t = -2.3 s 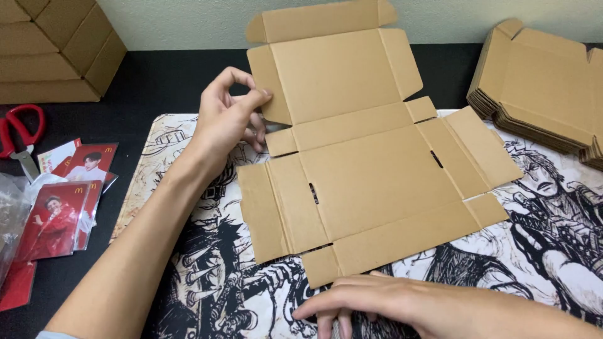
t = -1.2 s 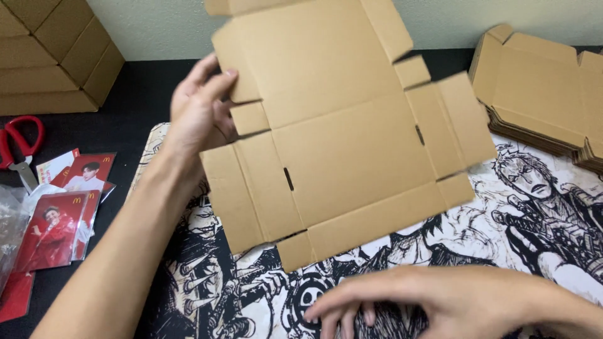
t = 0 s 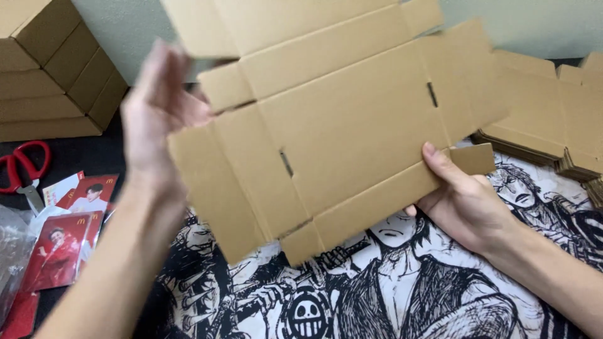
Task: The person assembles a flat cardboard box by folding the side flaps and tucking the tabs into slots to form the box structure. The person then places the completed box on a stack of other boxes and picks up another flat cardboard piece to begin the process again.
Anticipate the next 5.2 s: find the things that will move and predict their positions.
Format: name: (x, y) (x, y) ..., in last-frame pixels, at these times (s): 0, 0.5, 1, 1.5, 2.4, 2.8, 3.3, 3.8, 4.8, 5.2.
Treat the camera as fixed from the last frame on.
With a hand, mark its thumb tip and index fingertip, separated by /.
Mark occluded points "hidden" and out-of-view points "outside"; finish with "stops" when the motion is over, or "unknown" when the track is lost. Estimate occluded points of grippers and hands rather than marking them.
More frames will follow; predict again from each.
flat brown cardboard box blank: (334, 75) (379, 59) (347, 59) (337, 64) (336, 58) (341, 59) (341, 59) (338, 58) (335, 60) (332, 62)
left hand: (164, 44)/(193, 48) (342, 205)/(334, 190) (293, 165)/(302, 163) (305, 174)/(309, 195) (300, 170)/(305, 187) (301, 171)/(310, 180) (302, 172)/(310, 186) (301, 171)/(307, 184) (298, 168)/(280, 200) (300, 169)/(270, 194)
right hand: (426, 149)/(410, 149) (437, 143)/(415, 139) (419, 154)/(398, 163) (422, 150)/(425, 154) outside outside outside (367, 300)/(332, 290) (423, 157)/(445, 171) (426, 152)/(435, 167)

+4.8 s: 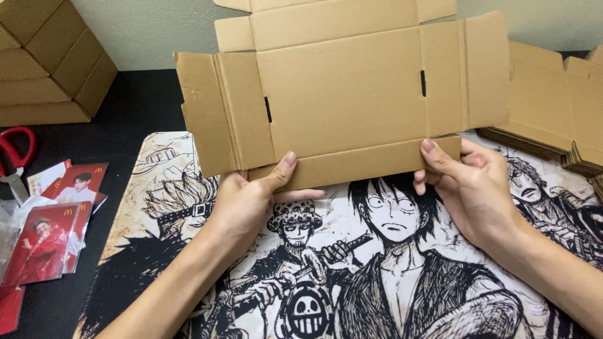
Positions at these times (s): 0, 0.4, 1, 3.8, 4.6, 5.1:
flat brown cardboard box blank: (339, 47) (335, 49) (316, 35) (360, 52) stops
left hand: (298, 159)/(280, 191) (301, 160)/(270, 185) (283, 152)/(286, 170) (304, 161)/(304, 161) (306, 162)/(306, 170) (308, 162)/(307, 165)
right hand: (426, 150)/(448, 164) (428, 144)/(438, 159) (386, 213)/(373, 196) outside outside outside

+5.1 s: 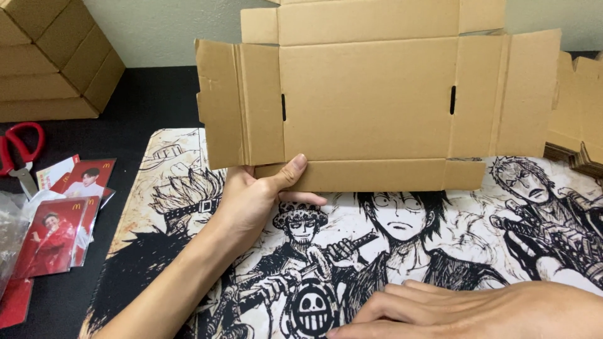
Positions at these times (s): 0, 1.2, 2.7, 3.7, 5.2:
flat brown cardboard box blank: (367, 51) (367, 52) (366, 53) (358, 48) (389, 53)
left hand: (311, 160)/(310, 163) (310, 162)/(310, 159) (309, 162)/(311, 160) (303, 156)/(297, 163) (352, 199)/(367, 206)
right hand: outside outside outside/(299, 335) (434, 154)/(435, 157) (438, 161)/(442, 157)

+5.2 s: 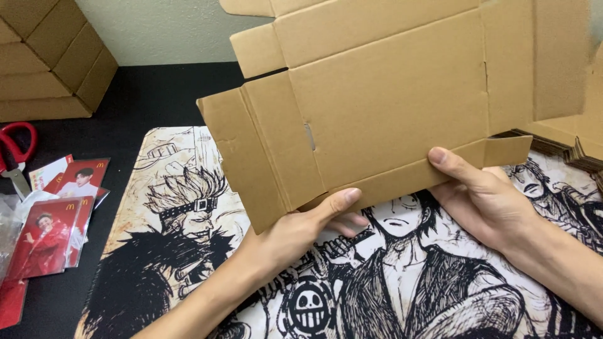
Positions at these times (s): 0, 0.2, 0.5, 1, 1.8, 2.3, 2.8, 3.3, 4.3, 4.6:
flat brown cardboard box blank: (386, 49) (388, 48) (404, 46) (414, 46) (334, 75) (321, 76) (292, 82) (285, 69) (250, 89) (270, 83)
left hand: (351, 195)/(366, 202) (363, 200)/(371, 214) (340, 185)/(338, 161) (313, 174)/(325, 171) (342, 194)/(335, 185) (310, 157)/(309, 147) (318, 163)/(306, 168) (319, 165)/(307, 178) (297, 158)/(302, 154) (311, 161)/(301, 171)
right hand: (436, 157)/(439, 152) (427, 165)/(424, 156) (423, 167)/(427, 166) (412, 175)/(405, 175) (443, 135)/(437, 129) (429, 144)/(413, 135) (417, 154)/(403, 137) (408, 164)/(398, 146) (388, 201)/(380, 222) outside

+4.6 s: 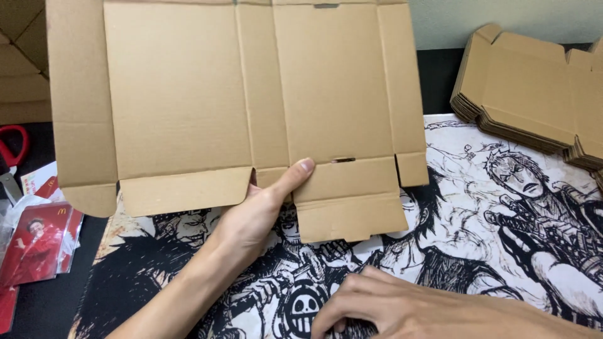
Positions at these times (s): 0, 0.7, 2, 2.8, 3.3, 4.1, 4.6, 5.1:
flat brown cardboard box blank: (267, 85) (286, 87) (249, 82) (272, 106) (253, 65) (347, 36) (356, 62) (382, 43)
left hand: (308, 163)/(299, 172) (321, 167)/(322, 171) (297, 159)/(304, 157) (334, 167)/(335, 160) (330, 142)/(317, 127) (292, 143)/(267, 122) (320, 172)/(270, 134) (311, 168)/(296, 143)
right hand: outside outside (413, 159)/(394, 164) (403, 151)/(394, 147) (398, 158)/(388, 152) (447, 112)/(457, 113) (427, 121)/(422, 132) (452, 110)/(467, 140)

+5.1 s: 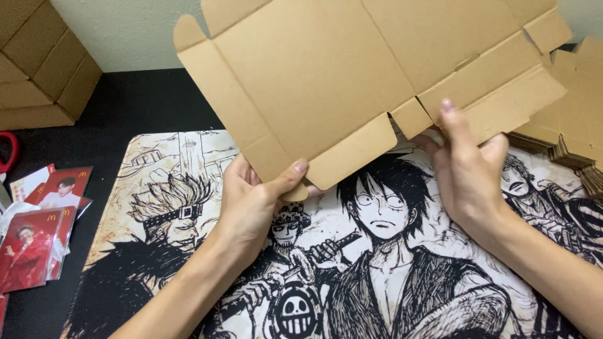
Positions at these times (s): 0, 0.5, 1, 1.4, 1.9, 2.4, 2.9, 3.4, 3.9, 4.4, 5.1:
flat brown cardboard box blank: (372, 42) (391, 61) (382, 70) (385, 64) (377, 66) (386, 57) (382, 50) (377, 52) (345, 54) (350, 50) (302, 52)
left hand: (304, 167)/(290, 143) (332, 184)/(316, 160) (345, 191)/(332, 169) (343, 193)/(330, 170) (367, 199)/(373, 230) (369, 206)/(377, 230) (347, 179)/(328, 201) (326, 169)/(327, 176) (313, 170)/(312, 161) (311, 169)/(315, 162) (337, 191)/(328, 165)
right hand: (443, 108)/(458, 137) (428, 120)/(418, 126) (424, 123)/(421, 132) (416, 133)/(417, 130) (408, 143)/(392, 137) (393, 155)/(377, 131) (384, 169)/(376, 138) (432, 123)/(434, 102) (431, 119)/(424, 117) (441, 113)/(440, 124) (441, 111)/(429, 100)

